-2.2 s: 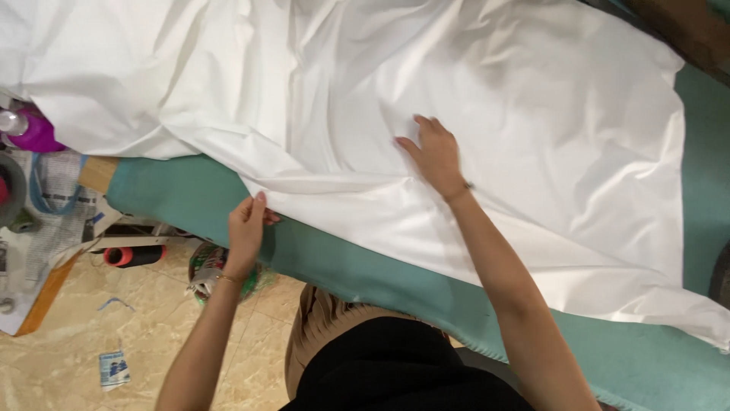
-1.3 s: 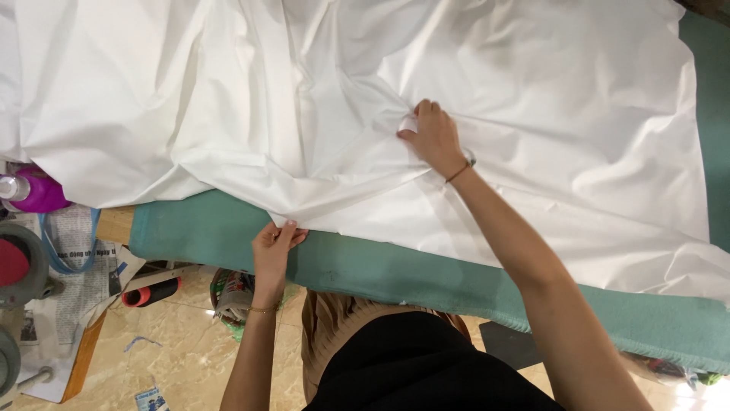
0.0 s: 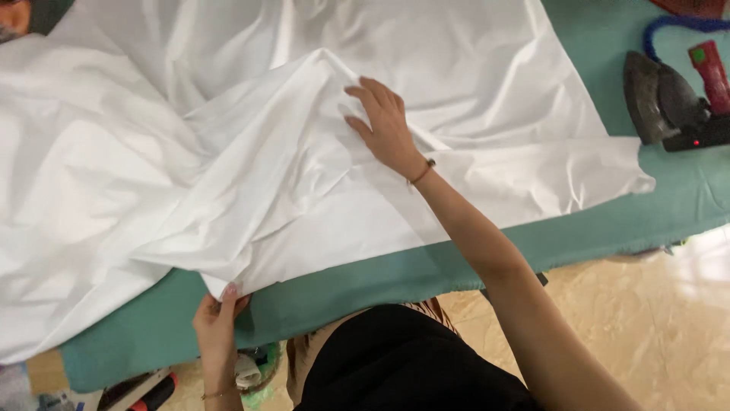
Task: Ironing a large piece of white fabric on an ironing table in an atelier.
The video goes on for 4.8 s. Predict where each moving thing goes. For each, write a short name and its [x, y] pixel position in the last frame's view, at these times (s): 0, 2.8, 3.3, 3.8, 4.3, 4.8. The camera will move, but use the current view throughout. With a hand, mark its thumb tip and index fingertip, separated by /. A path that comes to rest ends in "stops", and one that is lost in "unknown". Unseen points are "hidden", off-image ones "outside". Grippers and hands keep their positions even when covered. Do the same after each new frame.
large white fabric: [297, 154] [303, 125] [312, 113] [320, 102] [312, 137] [331, 127]
left hand: [232, 286]/[237, 285] [66, 229]/[78, 212] unknown
right hand: [353, 117]/[354, 89] [623, 45]/[612, 56] unknown

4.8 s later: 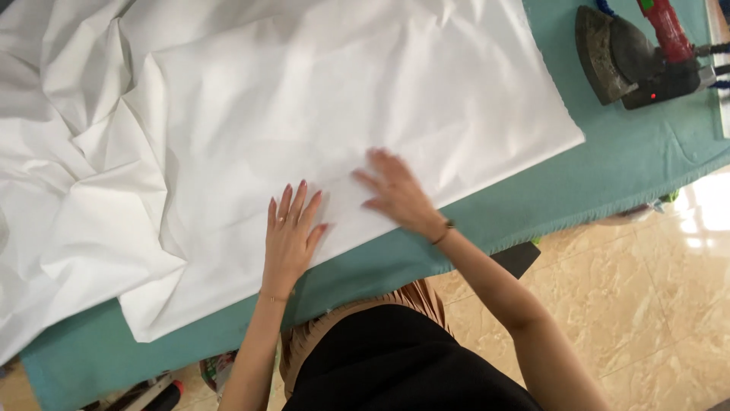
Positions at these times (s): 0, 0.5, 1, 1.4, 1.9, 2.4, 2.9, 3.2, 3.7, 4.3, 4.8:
large white fabric: [262, 137] [281, 135] [256, 182] stops
steam iron with red handle: [639, 57] [639, 57] [674, 55] [702, 67] [634, 118] [588, 90] [641, 99] [628, 122] [513, 96] [435, 202] [312, 219]
left hand: [327, 226]/[319, 192] [187, 232]/[155, 212] [404, 222]/[372, 196] [518, 222]/[513, 191] [513, 227]/[512, 205] [508, 228]/[509, 211] [489, 203]/[468, 174] [368, 187]/[338, 168] [245, 235]/[210, 228] [222, 282]/[193, 283] [221, 284]/[194, 284]
right hand: [362, 205]/[355, 169] [505, 123]/[518, 96] [624, 74]/[678, 21] [638, 46]/[650, 29] [531, 147]/[535, 115] [488, 111]/[496, 80] [533, 120]/[546, 92] [528, 150]/[537, 113] [442, 96]/[461, 61] [393, 201]/[415, 169] [264, 229]/[282, 197]

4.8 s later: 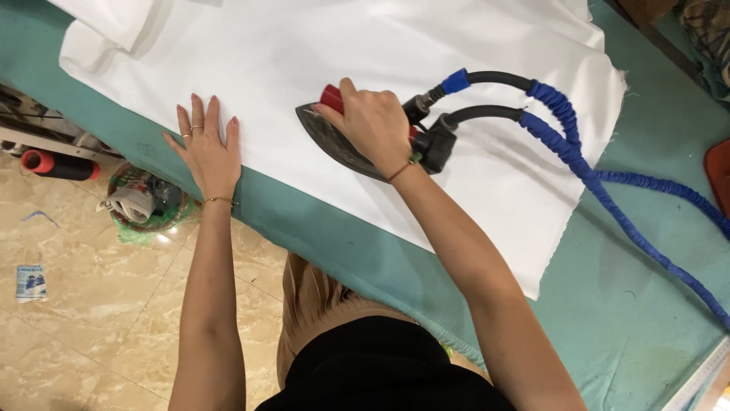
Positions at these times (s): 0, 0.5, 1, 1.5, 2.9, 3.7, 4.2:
steam iron with red handle: [359, 135] [397, 148] [515, 220] [454, 213] [309, 139] [351, 143] [416, 179]
left hand: [236, 118]/[215, 98] [240, 112]/[224, 90] [234, 117]/[217, 96] [239, 136]/[220, 115] [146, 80]/[148, 70] [152, 84]/[154, 77] [353, 202]/[353, 168]
right hand: [313, 109]/[348, 102] [352, 128]/[387, 118] [487, 212]/[521, 204] [422, 205]/[454, 193] [267, 114]/[309, 111] [306, 119]/[351, 110] [379, 150]/[418, 153]

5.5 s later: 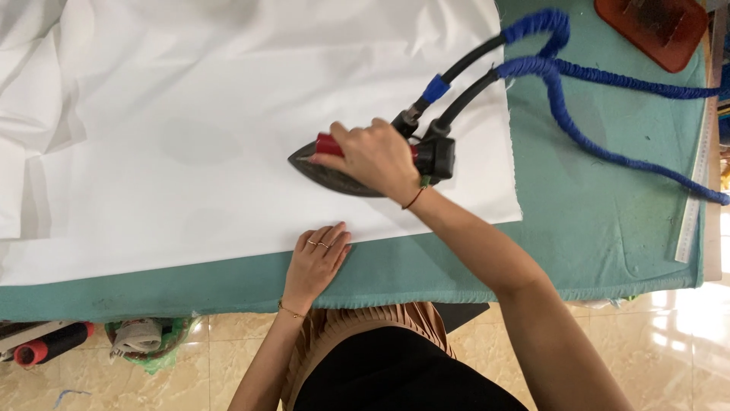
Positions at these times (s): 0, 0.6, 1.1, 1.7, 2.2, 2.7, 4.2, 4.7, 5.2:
large white fabric: [234, 131] [234, 131] [234, 131] [234, 131] [234, 131] [234, 131] [261, 101] [275, 143] [272, 131]
steam iron with red handle: [359, 162] [465, 171] [337, 172] [375, 170] [517, 153] [585, 155] [605, 188] stops
left hand: [348, 247]/[346, 233] [365, 252]/[360, 234] [394, 262]/[395, 252] [390, 261]/[392, 250] [391, 255]/[388, 226] [329, 240]/[327, 219] outside outside/[15, 187] [74, 82]/[35, 38]
right hand: [312, 166]/[345, 143] [428, 186]/[457, 160] [275, 181]/[309, 157] [330, 172]/[364, 152] [492, 126]/[526, 124] [590, 114]/[613, 123] [400, 200]/[379, 181] unknown

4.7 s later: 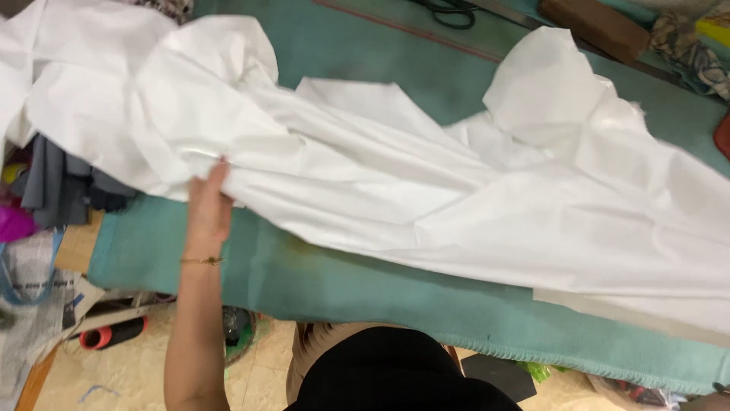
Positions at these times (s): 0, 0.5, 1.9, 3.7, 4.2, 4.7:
large white fabric: [365, 171] [378, 151] [381, 162] [384, 187] [375, 94] [384, 87]
left hand: [224, 161]/[228, 159] [304, 92]/[290, 57] [314, 113]/[312, 112] [140, 168]/[155, 175] outside [82, 131]/[85, 118]

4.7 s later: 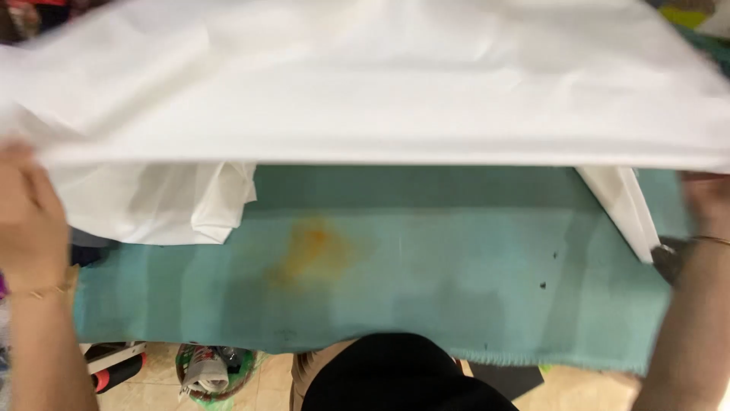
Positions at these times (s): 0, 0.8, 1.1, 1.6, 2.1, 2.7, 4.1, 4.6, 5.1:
large white fabric: [354, 97] [354, 165] [355, 168] [355, 172] [351, 162] [352, 170] stops
steam iron with red handle: [673, 258] [673, 258] [673, 258] [673, 258] [673, 258] outside [556, 245] [467, 266] [403, 231]
left hand: [30, 187]/[32, 172] [223, 290]/[212, 289] [393, 247]/[396, 219] [250, 213]/[235, 183] [343, 231]/[328, 198] [477, 249]/[468, 217] [298, 263]/[274, 250] [302, 266]/[280, 253] [291, 260]/[271, 249]

